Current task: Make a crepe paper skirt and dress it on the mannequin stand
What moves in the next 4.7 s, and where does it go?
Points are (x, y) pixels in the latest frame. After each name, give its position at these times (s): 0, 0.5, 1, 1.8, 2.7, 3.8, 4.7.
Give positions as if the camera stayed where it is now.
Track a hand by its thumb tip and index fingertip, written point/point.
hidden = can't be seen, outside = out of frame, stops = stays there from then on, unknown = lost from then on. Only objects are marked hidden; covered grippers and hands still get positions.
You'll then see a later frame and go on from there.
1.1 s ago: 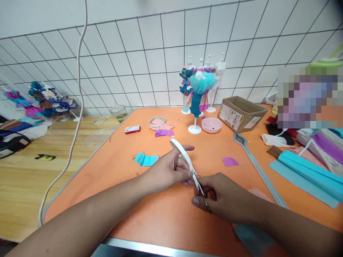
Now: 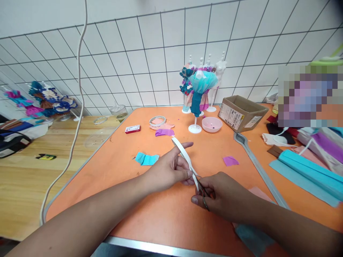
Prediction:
roll of white double-sided tape: (182, 149) (181, 149) (182, 150) (175, 143) (180, 147) stops
small metal scissors: (202, 189) (201, 187) (201, 189) (207, 179) (205, 190) (202, 186) (201, 185)
left hand: (194, 175)/(191, 146) (195, 174)/(188, 142) (195, 174)/(189, 143) (188, 161)/(181, 136) (192, 172)/(184, 138) (195, 175)/(185, 139) (195, 174)/(185, 139)
right hand: (194, 198)/(205, 201) (195, 199)/(206, 201) (195, 201)/(205, 203) (196, 187)/(202, 196) (196, 201)/(204, 207) (194, 194)/(204, 197) (194, 193)/(206, 198)

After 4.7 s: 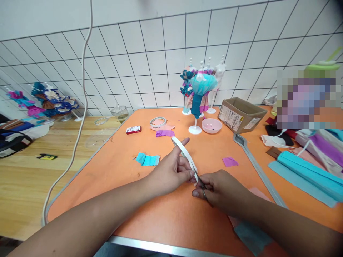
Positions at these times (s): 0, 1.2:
roll of white double-sided tape: (182, 149) (166, 136)
small metal scissors: (202, 185) (215, 153)
left hand: (195, 174)/(186, 139) (175, 138)/(180, 135)
right hand: (194, 193)/(206, 198) (206, 165)/(213, 160)

